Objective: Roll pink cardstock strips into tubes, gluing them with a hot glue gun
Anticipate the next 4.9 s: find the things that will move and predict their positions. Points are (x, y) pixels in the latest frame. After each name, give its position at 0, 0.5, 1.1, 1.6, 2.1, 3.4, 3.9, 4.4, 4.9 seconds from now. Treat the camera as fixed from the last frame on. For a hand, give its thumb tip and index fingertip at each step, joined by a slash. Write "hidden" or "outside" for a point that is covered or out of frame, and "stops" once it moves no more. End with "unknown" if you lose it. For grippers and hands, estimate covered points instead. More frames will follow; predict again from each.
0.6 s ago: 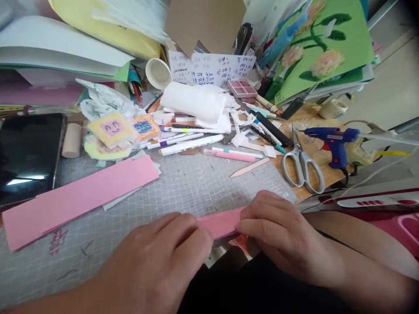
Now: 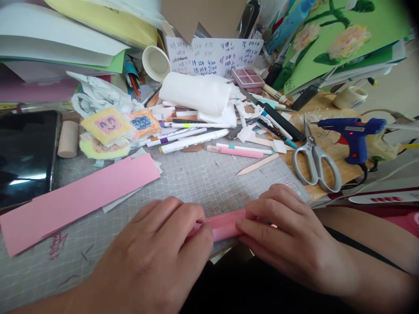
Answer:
pink cardstock strip: (219, 227) (219, 226) (217, 224) (217, 221) (215, 223) (204, 227) (204, 226) (200, 225) (188, 226)
left hand: (195, 241)/(202, 243) (195, 243)/(201, 247) (192, 240)/(197, 247) (197, 229)/(194, 242) (197, 238)/(203, 238) (160, 238)/(177, 237) (158, 235)/(177, 242) (163, 234)/(180, 230) (173, 233)/(176, 233)
right hand: (245, 230)/(240, 227) (243, 228)/(238, 230) (243, 223)/(234, 226) (245, 217)/(233, 222) (242, 223)/(233, 219) (246, 221)/(231, 223) (241, 221)/(230, 220) (241, 224)/(221, 218) (215, 232)/(200, 220)

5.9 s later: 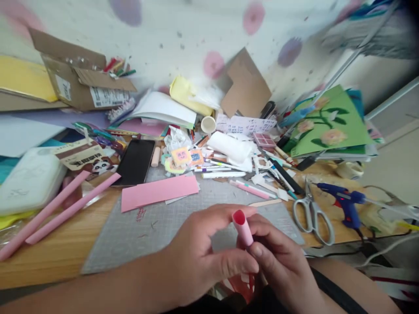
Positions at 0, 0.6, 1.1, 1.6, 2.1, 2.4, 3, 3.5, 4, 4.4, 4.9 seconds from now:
pink cardstock strip: (245, 233) (320, 304) outside outside outside outside (302, 297) (314, 302) (299, 288) (289, 281) (294, 285)
left hand: (258, 260)/(257, 215) outside/(334, 271) outside (340, 289)/outside (330, 296)/outside (321, 296)/(310, 303) outside/(318, 307) outside outside/(285, 309) outside/(284, 305) outside
right hand: (251, 246)/(242, 241) outside/(351, 275) outside (347, 293)/(351, 283) (324, 273)/(332, 279) (314, 261)/(315, 263) (333, 243)/(327, 241) (351, 247)/(344, 245) (334, 264)/(334, 262) outside/(285, 247) outside/(289, 278)

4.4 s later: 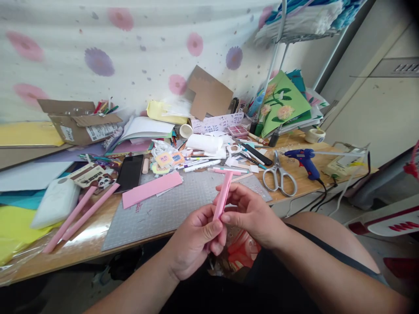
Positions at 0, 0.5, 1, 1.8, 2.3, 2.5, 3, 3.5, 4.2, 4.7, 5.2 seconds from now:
pink cardstock strip: (220, 208) (221, 207) (221, 213) (204, 215) (195, 232) (195, 226) (204, 217) (207, 224) (209, 216) (183, 204) (164, 187)
wooden craft stick: (242, 177) (242, 177) (242, 177) (234, 178) (255, 177) (273, 175) (240, 200) (232, 204) (223, 206) (242, 162) (200, 200)
left hand: (225, 221)/(225, 226) (219, 220)/(228, 230) (220, 222)/(222, 234) (209, 222)/(205, 231) (201, 229)/(195, 236) (199, 224)/(194, 231) (207, 219)/(208, 218) (220, 225)/(209, 234) (219, 218)/(209, 229) (178, 181)/(186, 194) (147, 172)/(155, 172)
right hand: (222, 219)/(220, 191) (220, 218)/(218, 204) (222, 213)/(220, 204) (239, 178)/(236, 178) (241, 184)/(240, 185) (260, 173)/(264, 171) (233, 206)/(229, 205) (225, 210)/(223, 210) (226, 203)/(228, 210) (259, 167)/(261, 168) (233, 208)/(217, 207)

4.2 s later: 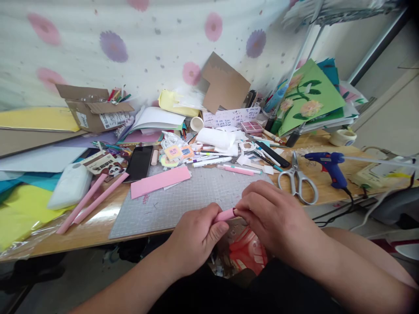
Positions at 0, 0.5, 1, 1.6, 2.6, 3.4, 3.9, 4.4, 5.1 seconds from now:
pink cardstock strip: (218, 218) (190, 202) (170, 182) (165, 173) (188, 184) (183, 179) (136, 182) (92, 185) (117, 210)
wooden craft stick: (237, 210) (261, 162) (212, 202) (196, 202) (208, 208) (204, 210) (213, 213) (225, 192) (229, 175)
left hand: (230, 222)/(217, 232) (187, 177)/(195, 192) (156, 164)/(164, 165) (159, 159)/(169, 162) (179, 164)/(193, 177) (171, 168)/(188, 178) (135, 169)/(147, 175) (91, 188)/(95, 183) (137, 171)/(146, 168)
right hand: (240, 207)/(242, 215) (284, 170)/(286, 171) (249, 215)/(232, 213) (226, 229)/(208, 211) (217, 222)/(205, 212) (213, 223)/(206, 228) (232, 221)/(228, 227) (238, 196)/(235, 195) (239, 181)/(236, 174)

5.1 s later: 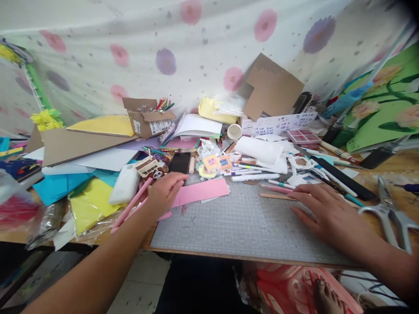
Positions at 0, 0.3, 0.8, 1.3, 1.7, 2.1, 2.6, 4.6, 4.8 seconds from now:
blue hot glue gun: (412, 188) (412, 188) (412, 188) (412, 188) (412, 188) outside outside (305, 232) (308, 232)
pink cardstock strip: (160, 217) (145, 220) (163, 211) (179, 203) stops
pink cardstock strip: (200, 191) (200, 191) (197, 194) (257, 225) (283, 223) (284, 230) (286, 238) stops
left hand: (180, 179)/(187, 176) (157, 222)/(159, 213) (156, 188)/(153, 179) (236, 239)/(241, 229) (261, 227)/(258, 232) unknown
right hand: (295, 208)/(289, 196) (246, 203)/(238, 199) (219, 195)/(221, 199) (290, 237)/(284, 235) (310, 235)/(311, 243) outside outside (309, 241)/(295, 226) (310, 239)/(302, 229)

